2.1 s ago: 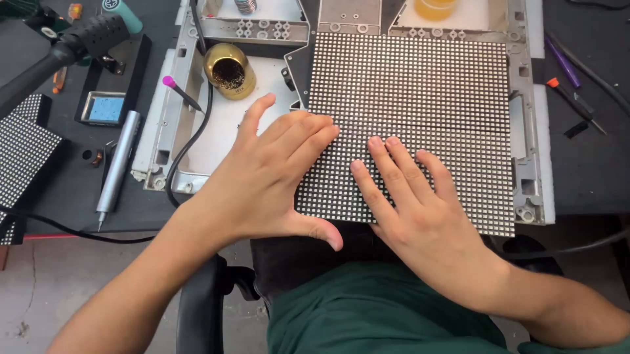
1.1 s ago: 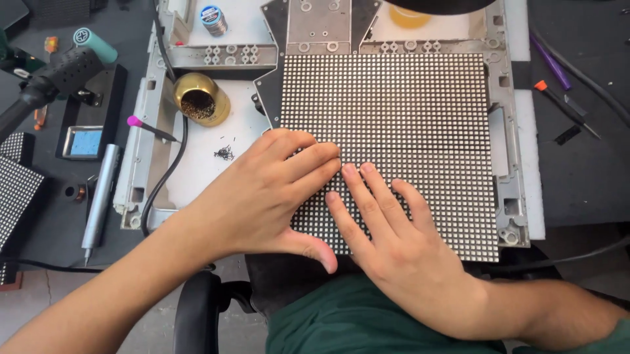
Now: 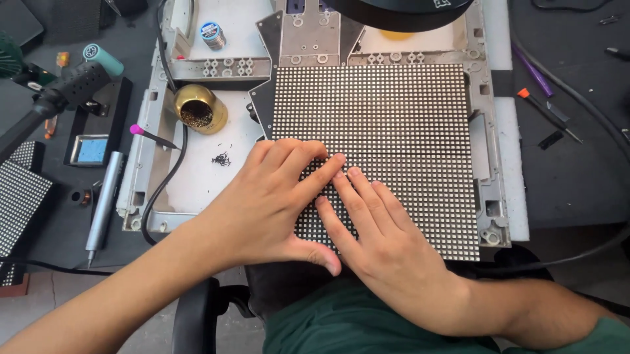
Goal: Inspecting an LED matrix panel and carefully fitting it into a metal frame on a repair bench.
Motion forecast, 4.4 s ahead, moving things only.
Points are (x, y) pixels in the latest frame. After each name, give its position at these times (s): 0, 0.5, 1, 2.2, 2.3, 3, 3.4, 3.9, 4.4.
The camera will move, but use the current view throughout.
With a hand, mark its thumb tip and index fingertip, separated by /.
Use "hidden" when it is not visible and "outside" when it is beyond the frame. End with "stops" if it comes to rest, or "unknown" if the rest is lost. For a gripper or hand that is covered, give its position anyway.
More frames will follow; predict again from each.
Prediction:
left hand: (338, 276)/(337, 159) (348, 271)/(340, 163) (360, 252)/(343, 163) (301, 269)/(299, 135) (306, 274)/(305, 138) (289, 265)/(275, 134) (283, 281)/(268, 186) (274, 248)/(275, 216) (285, 241)/(291, 219)
right hand: (324, 245)/(324, 200) (335, 235)/(322, 197) (346, 229)/(323, 196) (324, 244)/(315, 203) (325, 245)/(316, 204) (330, 248)/(312, 204) (328, 244)/(310, 202) (334, 244)/(312, 201) (352, 245)/(327, 201)

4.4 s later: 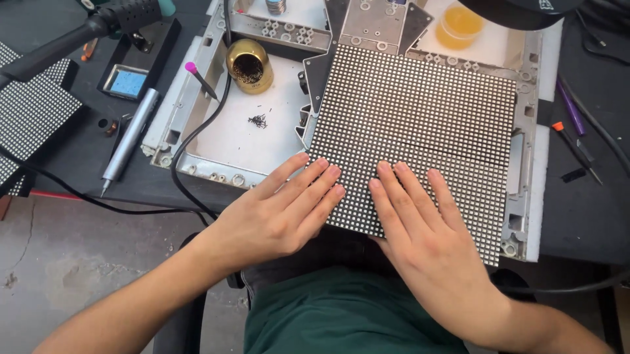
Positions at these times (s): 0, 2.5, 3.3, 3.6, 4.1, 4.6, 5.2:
black plastic grid mask: hidden outside (559, 283) (464, 290) (456, 258) (464, 245) (462, 245)
left hand: (329, 210)/(339, 190) (337, 255)/(345, 240) (441, 311)/(438, 212) (427, 276)/(442, 203) (419, 237)/(426, 172) (421, 248)/(420, 161) (420, 247)/(420, 164)
right hand: (382, 231)/(373, 182) outside outside (531, 245)/(523, 229) (513, 240)/(503, 206) (522, 222)/(512, 192) (522, 222)/(505, 192)

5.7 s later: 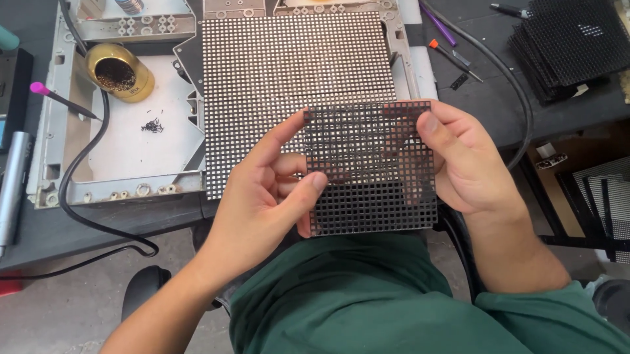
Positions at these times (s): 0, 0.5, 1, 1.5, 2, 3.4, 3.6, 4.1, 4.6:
black plastic grid mask: (370, 168) (372, 169) (369, 169) (371, 167) (373, 168) (370, 137) (370, 134) (365, 136) (362, 136)
left hand: (319, 179)/(308, 113) (305, 166)/(308, 114) (304, 167)/(305, 114) (305, 165)/(306, 113) (306, 166)/(313, 115) (351, 169)/(374, 160) (349, 172)/(372, 161) (347, 174)/(367, 165) (350, 178)/(363, 165)
right hand: (422, 117)/(390, 114) (422, 110)/(388, 116) (420, 111)/(386, 116) (423, 112)/(389, 117) (426, 112)/(393, 112) (419, 104)/(408, 91) (417, 103)/(410, 91) (414, 102)/(405, 91) (409, 104)/(403, 89)

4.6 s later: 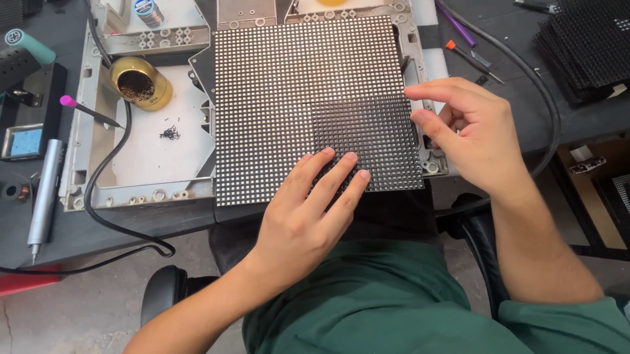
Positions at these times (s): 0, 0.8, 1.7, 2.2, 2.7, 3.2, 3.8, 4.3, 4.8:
left hand: (349, 188)/(363, 175) (344, 189)/(367, 173) (345, 189)/(374, 173) (354, 191)/(377, 172) (347, 184)/(365, 169) (344, 181)/(349, 176) (338, 180)/(344, 153) (329, 178)/(340, 155) (324, 162)/(336, 141)
right hand: (414, 111)/(408, 96) (430, 114)/(426, 82) (426, 125)/(412, 102) (394, 215)/(408, 166) (398, 172)/(387, 169) (393, 174)/(386, 169) (389, 179)/(381, 160) (377, 194)/(357, 136) (371, 194)/(353, 128)

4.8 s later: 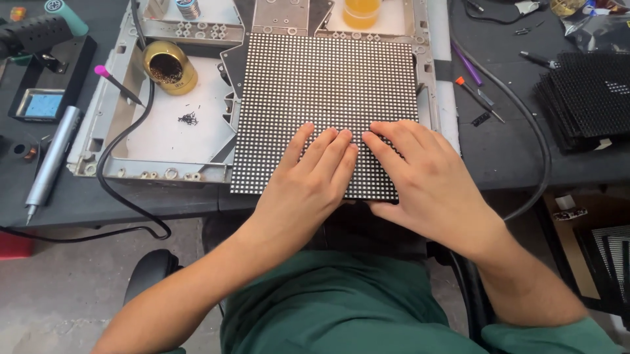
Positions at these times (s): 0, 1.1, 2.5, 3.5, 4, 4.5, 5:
left hand: (338, 163)/(352, 146) (348, 200)/(350, 136) (385, 223)/(356, 145) (360, 219)/(366, 109) (379, 219)/(391, 111) (388, 212)/(403, 113) (391, 207)/(404, 115)
right hand: (375, 202)/(369, 137) (350, 204)/(364, 143) (409, 202)/(389, 143) (403, 202)/(393, 144) (418, 193)/(394, 142) (428, 194)/(413, 136) (432, 182)/(422, 133)

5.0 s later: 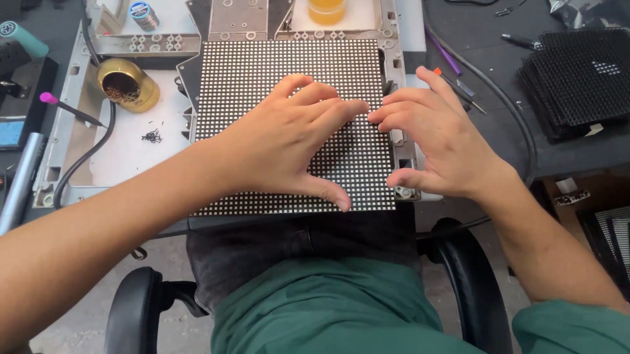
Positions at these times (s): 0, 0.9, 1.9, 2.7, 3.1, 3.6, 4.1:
left hand: (349, 215)/(359, 114) (359, 226)/(368, 126) (340, 233)/(344, 131) (316, 247)/(311, 155) (315, 250)/(308, 155) (322, 203)/(316, 163) (315, 210)/(323, 199)
right hand: (390, 185)/(382, 131) (395, 172)/(379, 133) (403, 160)/(385, 129) (383, 186)/(370, 157) (364, 209)/(358, 173) (364, 195)/(357, 169) (363, 195)/(355, 168)

